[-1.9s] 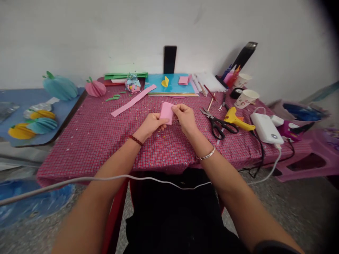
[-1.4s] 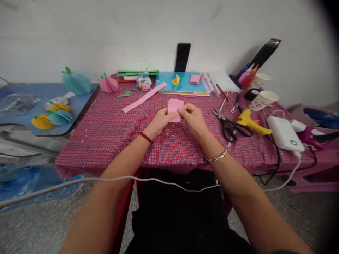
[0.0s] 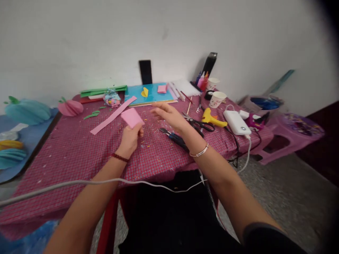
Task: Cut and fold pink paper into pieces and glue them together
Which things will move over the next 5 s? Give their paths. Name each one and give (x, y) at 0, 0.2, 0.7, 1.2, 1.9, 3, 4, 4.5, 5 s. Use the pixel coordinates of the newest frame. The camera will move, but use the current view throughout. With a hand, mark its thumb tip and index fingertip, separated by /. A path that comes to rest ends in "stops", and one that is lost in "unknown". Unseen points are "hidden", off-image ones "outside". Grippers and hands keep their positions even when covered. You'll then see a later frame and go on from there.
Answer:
stack of pink paper squares: (132, 118) (131, 117) (150, 122) (147, 120) (157, 113) (143, 130) (157, 110) (148, 124) (141, 121)
left hand: (144, 122)/(142, 128) (143, 121)/(140, 127) (154, 127)/(153, 131) (156, 127)/(153, 130) (161, 122)/(158, 124) (152, 136)/(151, 135) (158, 119)/(158, 122) (142, 125)/(140, 127) (143, 128)/(141, 128)
right hand: (156, 108)/(153, 107) (171, 130)/(168, 125) (163, 134)/(161, 123) (144, 116)/(147, 120) (152, 112)/(148, 117) (141, 125)/(143, 137) (152, 111)/(146, 117) (150, 127)/(153, 129) (146, 123)/(151, 125)

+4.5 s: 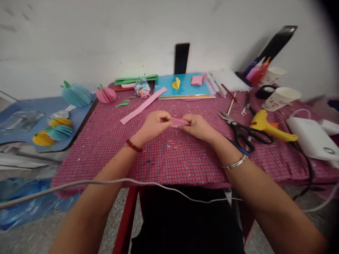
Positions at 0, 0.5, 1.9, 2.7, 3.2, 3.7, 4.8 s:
stack of pink paper squares: (179, 122) (171, 118) (171, 126) (174, 115) (176, 122) (173, 124) (168, 118)
left hand: (172, 122)/(170, 124) (172, 125)/(170, 125) (177, 130)/(178, 130) (170, 121)/(170, 124) (170, 126)/(167, 131) (169, 130)/(168, 129) (168, 117)/(168, 118)
right hand: (180, 126)/(184, 128) (176, 120)/(182, 123) (173, 127)/(175, 126) (181, 113)/(182, 115) (181, 123)/(178, 120) (179, 128)/(178, 123) (181, 118)/(178, 125)

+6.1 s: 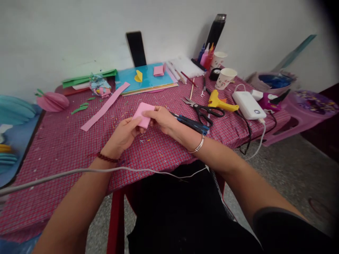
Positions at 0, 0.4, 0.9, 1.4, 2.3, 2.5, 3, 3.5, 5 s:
stack of pink paper squares: (143, 114) (141, 119) (141, 120) (141, 119) (140, 120) (140, 124) (130, 109) (132, 119) (133, 117)
left hand: (143, 119)/(144, 124) (140, 120)/(140, 125) (134, 116)/(130, 124) (135, 115)/(137, 121) (141, 125)/(139, 122) (143, 126)/(140, 126) (133, 112)/(135, 111) (137, 121)/(136, 122) (131, 120)/(127, 119)
right hand: (141, 114)/(145, 116) (142, 118)/(146, 119) (142, 119)/(144, 120) (142, 121)/(144, 121) (146, 123)/(149, 124) (146, 124)/(150, 125) (133, 115)/(140, 118) (140, 120)/(139, 120) (136, 118)/(139, 122)

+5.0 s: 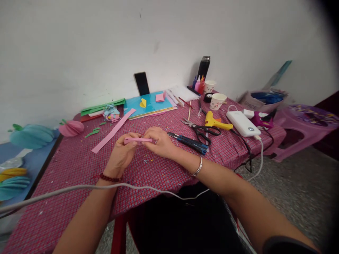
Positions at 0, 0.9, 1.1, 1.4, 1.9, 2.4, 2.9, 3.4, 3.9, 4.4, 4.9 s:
stack of pink paper squares: (139, 140) (135, 140) (134, 139) (133, 141) (134, 141) (134, 141) (133, 142) (135, 140) (131, 137) (133, 136) (136, 141)
left hand: (137, 143)/(134, 142) (141, 143)/(139, 141) (141, 143)/(138, 141) (141, 145)/(138, 142) (142, 145)/(139, 142) (142, 145)/(140, 142) (141, 145)/(140, 145) (135, 143)/(133, 139) stops
right hand: (141, 141)/(144, 144) (141, 140)/(146, 144) (141, 140)/(145, 144) (140, 141)/(144, 144) (140, 141)/(145, 145) (141, 142)/(145, 145) (140, 143)/(145, 146) (142, 141)/(146, 144) (139, 150)/(135, 126) (142, 148)/(138, 125) (151, 140)/(142, 133)

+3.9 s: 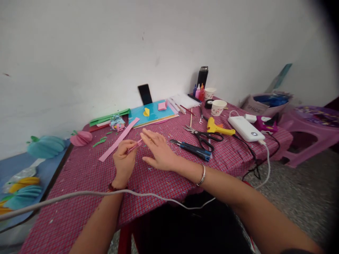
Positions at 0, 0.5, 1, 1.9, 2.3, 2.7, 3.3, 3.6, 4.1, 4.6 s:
stack of pink paper squares: (136, 145) (137, 144) (140, 149) (143, 151) (144, 152) stops
left hand: (139, 147)/(137, 147) (139, 146)/(137, 146) (140, 151)/(137, 148) (142, 153)/(139, 151) (143, 154)/(139, 155) (143, 155)/(139, 155) (143, 155)/(140, 154) (144, 155)/(140, 156) stops
right hand: (144, 158)/(139, 135) (146, 155)/(142, 134) (155, 147)/(146, 141) (153, 147)/(147, 144) stops

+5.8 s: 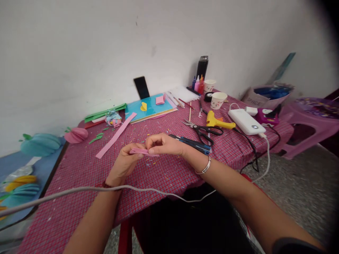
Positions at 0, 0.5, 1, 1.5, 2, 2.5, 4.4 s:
stack of pink paper squares: (142, 152) (144, 154) (144, 155) (145, 155) (141, 149) (144, 144) (150, 135)
left hand: (143, 155)/(141, 154) (144, 157)/(142, 157) (144, 157)/(143, 159) (144, 158)/(141, 158) (142, 153)/(140, 150) (146, 149)/(139, 137) (94, 172)/(90, 164)
right hand: (147, 154)/(151, 153) (148, 157)/(151, 155) (149, 158)/(151, 156) (149, 155)/(153, 155) (146, 150)/(149, 149) (145, 148)/(149, 146) (152, 135)/(155, 136)

